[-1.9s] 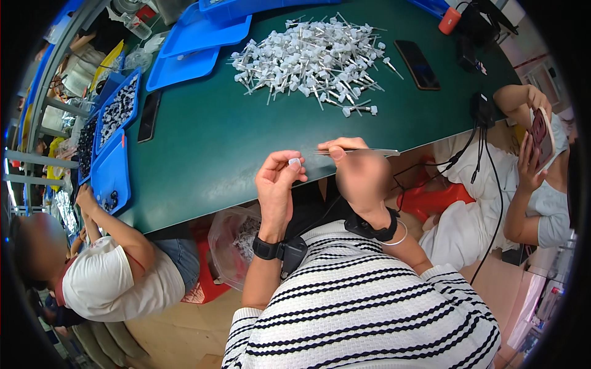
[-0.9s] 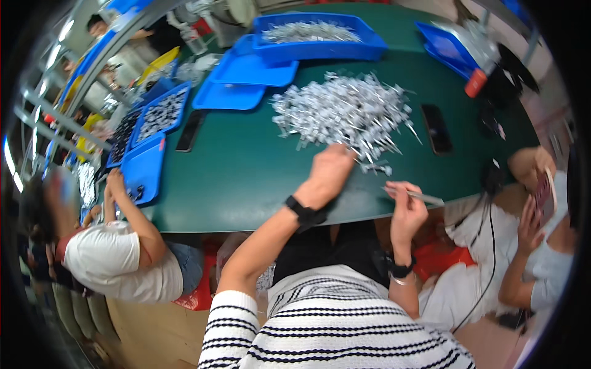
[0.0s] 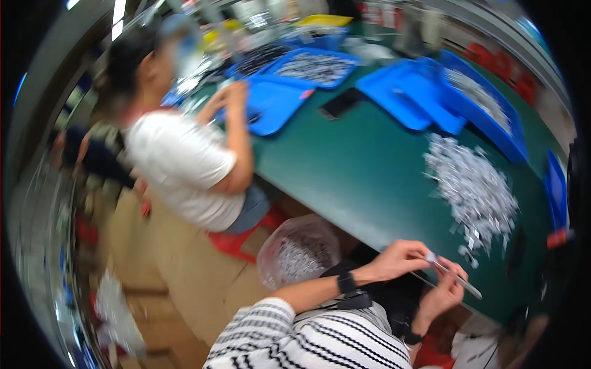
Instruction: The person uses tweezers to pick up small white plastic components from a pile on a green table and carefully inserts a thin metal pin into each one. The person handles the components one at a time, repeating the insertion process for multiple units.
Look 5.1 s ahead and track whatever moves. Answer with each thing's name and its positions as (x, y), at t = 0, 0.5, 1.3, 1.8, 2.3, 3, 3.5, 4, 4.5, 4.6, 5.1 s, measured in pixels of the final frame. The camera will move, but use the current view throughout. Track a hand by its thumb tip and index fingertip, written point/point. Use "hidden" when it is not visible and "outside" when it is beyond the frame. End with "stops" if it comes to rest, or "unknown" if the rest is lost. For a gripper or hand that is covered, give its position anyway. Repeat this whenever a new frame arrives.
metal tweezers: (458, 279) (460, 275) (453, 274) (450, 271) stops
white plastic component with metal pin: (430, 257) (434, 262) (421, 249) stops
left hand: (426, 264)/(430, 258) (428, 265)/(430, 260) (417, 255)/(425, 245) stops
right hand: (455, 269)/(450, 263) (458, 265)/(452, 259) (444, 260)/(441, 254) (440, 256)/(438, 250) stops

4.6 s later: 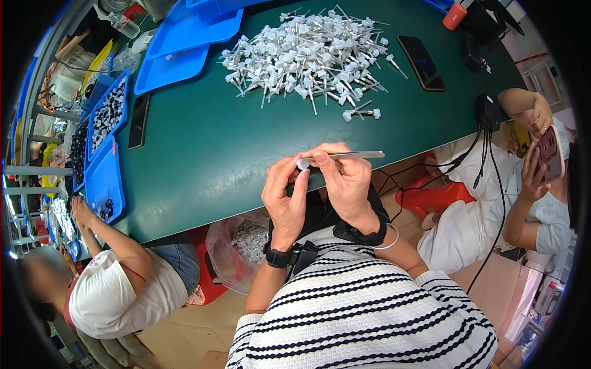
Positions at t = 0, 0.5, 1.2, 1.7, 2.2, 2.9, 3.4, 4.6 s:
metal tweezers: (344, 155) (345, 155) (333, 158) (342, 155) (369, 154) (395, 152) (434, 148) (353, 165)
white plastic component with metal pin: (377, 113) (377, 113) (377, 113) (377, 113) (377, 113) (377, 113) (375, 113) (306, 167)
left hand: (305, 173)/(299, 155) (303, 173)/(299, 158) (303, 172)/(299, 157) (303, 172)/(296, 157) (295, 174)/(294, 157) (236, 259)/(230, 248) (367, 112)/(365, 110) (307, 176)/(306, 161)
right hand: (315, 154)/(313, 155) (317, 155)/(314, 152) (309, 158)/(311, 158) (312, 155)/(314, 155) (338, 153)/(334, 151) (378, 146)/(371, 143) (422, 136)/(413, 134) (328, 163)/(320, 159)

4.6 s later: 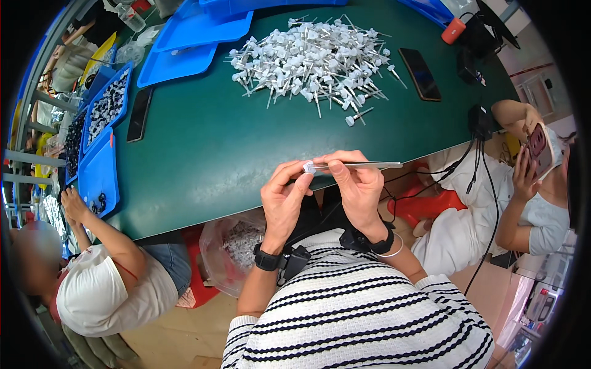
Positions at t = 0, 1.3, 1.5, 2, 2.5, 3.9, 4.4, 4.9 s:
right hand: (334, 162)/(325, 159) (329, 158)/(321, 157) (329, 158)/(322, 157) (327, 158)/(321, 157) (321, 159)/(319, 159) (327, 153)/(323, 155) stops

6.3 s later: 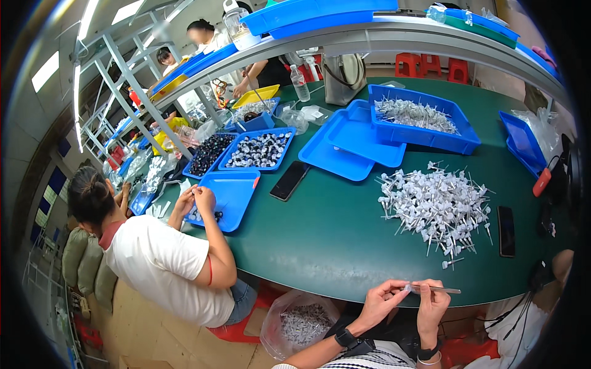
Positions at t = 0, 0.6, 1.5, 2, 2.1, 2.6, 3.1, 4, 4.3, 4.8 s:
metal tweezers: (435, 289) (431, 290) (430, 294) (423, 295) (438, 299) (441, 298) (443, 301) (435, 299) (434, 299) (426, 296)
white plastic component with metal pin: (408, 288) (403, 287) (398, 285) (396, 283) (394, 281) (395, 280) (401, 287) (401, 289) (402, 290) (398, 293)
left hand: (403, 294)/(405, 284) (401, 291)/(401, 282) (394, 288)/(395, 279) (392, 286)/(394, 276) (390, 283)/(394, 273) (392, 283)/(397, 270) (400, 291)/(403, 278) unknown
right hand: (423, 283)/(419, 285) (418, 283)/(415, 282) (415, 285)/(414, 283) (410, 286)/(412, 282) (420, 287)/(421, 283) (426, 292)/(425, 287) (429, 294)/(426, 287) (420, 291)/(417, 287) (418, 292)/(417, 289) (409, 294)/(410, 291)

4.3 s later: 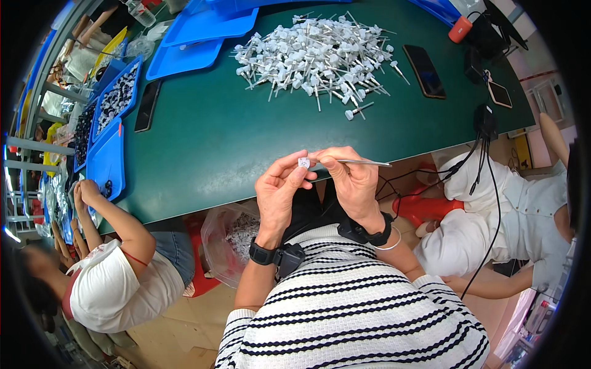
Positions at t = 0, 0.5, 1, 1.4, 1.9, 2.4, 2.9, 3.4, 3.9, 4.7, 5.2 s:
metal tweezers: (350, 161) (336, 161) (360, 162) (360, 163) (389, 151) (405, 131) (409, 136) (363, 153) (359, 155) (355, 153) (353, 154)
white plastic component with metal pin: (304, 162) (302, 167) (298, 162) (297, 165) (249, 228) hidden hidden hidden hidden hidden hidden
white plastic component with metal pin: (349, 114) (349, 114) (349, 114) (349, 114) (349, 114) (349, 112) (331, 135) (310, 161) stops
left hand: (303, 168)/(303, 151) (302, 173)/(301, 154) (299, 164)/(299, 151) (298, 162)/(298, 156) (247, 234)/(247, 220) (337, 128)/(359, 114) (343, 123)/(348, 116) (308, 171)/(307, 155) stops
right hand: (323, 159)/(319, 155) (311, 165)/(310, 161) (332, 160)/(330, 154) (334, 161)/(331, 156) (366, 144)/(362, 141) (387, 125)/(382, 126) (396, 128)/(387, 127) (344, 151)/(332, 148) (332, 151)/(327, 149) (330, 148)/(323, 148) (325, 152)/(324, 150)

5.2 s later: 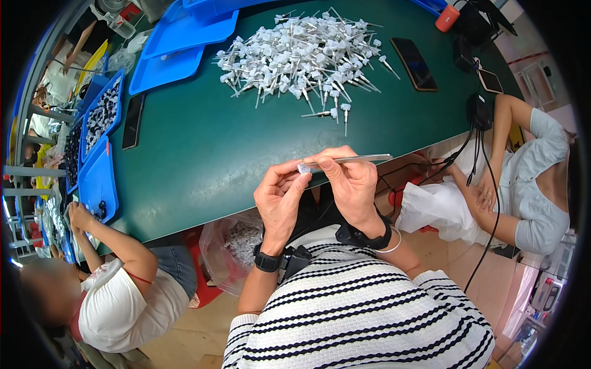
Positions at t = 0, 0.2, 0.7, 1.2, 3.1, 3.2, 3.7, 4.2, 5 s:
metal tweezers: (347, 160) (347, 161) (336, 166) (346, 160) (348, 158) (348, 157) (349, 158) (351, 158) (343, 156)
right hand: (319, 159)/(317, 157) (317, 160)/(316, 159) (308, 164)/(309, 162) (318, 158)/(313, 155) (321, 155)/(317, 155) (322, 154)/(318, 154) (320, 155)/(319, 156) (324, 155)/(321, 156) (315, 156)/(318, 160)

